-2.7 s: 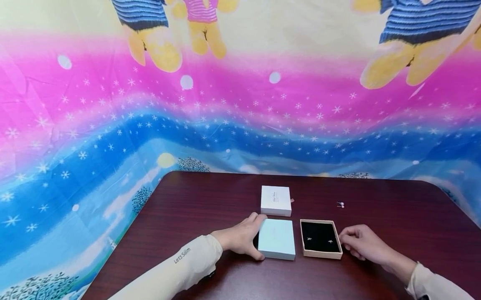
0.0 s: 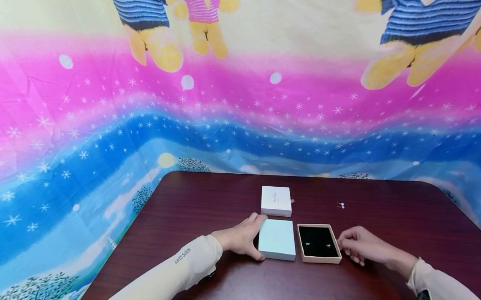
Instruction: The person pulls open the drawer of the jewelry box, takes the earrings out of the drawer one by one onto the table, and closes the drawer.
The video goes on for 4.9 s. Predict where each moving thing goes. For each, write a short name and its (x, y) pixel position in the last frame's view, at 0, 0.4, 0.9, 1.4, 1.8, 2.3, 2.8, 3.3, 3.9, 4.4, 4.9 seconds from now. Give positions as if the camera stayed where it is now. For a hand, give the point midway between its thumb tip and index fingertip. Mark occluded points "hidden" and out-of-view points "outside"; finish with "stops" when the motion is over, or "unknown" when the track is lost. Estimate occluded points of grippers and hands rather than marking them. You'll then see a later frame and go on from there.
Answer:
right hand: (342, 248) (344, 242) (345, 233) (341, 230) (337, 228) (333, 231) (327, 236) (321, 240) (316, 243) (312, 246) (312, 247)

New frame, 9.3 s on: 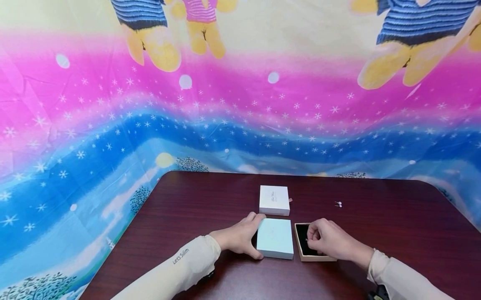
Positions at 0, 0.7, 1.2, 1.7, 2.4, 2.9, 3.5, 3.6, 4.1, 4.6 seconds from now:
small silver stud earring: (307, 239) (308, 238) (311, 235) (316, 228) (325, 221) (332, 218) (338, 219) (339, 220) (343, 223) (346, 226)
right hand: (313, 244) (314, 243) (316, 239) (321, 233) (330, 226) (335, 223) (341, 224) (342, 225) (346, 228) (350, 231)

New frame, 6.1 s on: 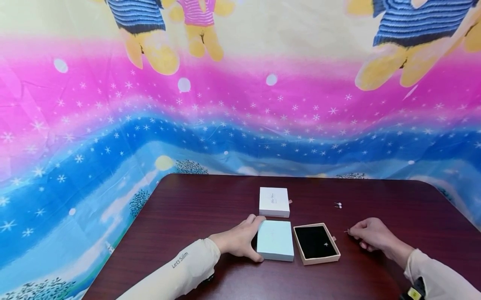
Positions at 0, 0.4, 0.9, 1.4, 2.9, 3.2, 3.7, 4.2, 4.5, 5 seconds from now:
right hand: (354, 236) (354, 236) (354, 238) (353, 239) (349, 227) (346, 227) (340, 230) (335, 237) (333, 241) (330, 247)

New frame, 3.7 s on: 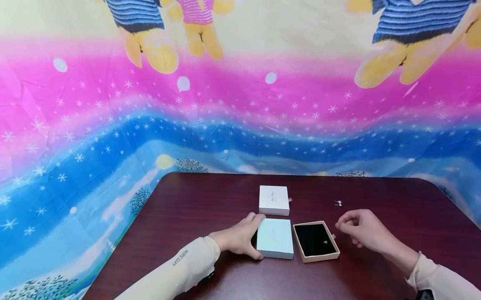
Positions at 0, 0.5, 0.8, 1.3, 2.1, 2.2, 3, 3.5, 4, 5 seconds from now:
right hand: (339, 228) (335, 235) (333, 239) (329, 244) stops

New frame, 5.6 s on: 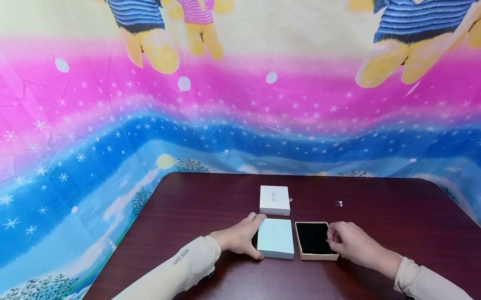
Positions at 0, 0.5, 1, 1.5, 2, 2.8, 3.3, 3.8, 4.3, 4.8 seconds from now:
right hand: (333, 245) (334, 245) (329, 245) (330, 247) (333, 245) (335, 242) (335, 241) (335, 241) (338, 238) (341, 235)

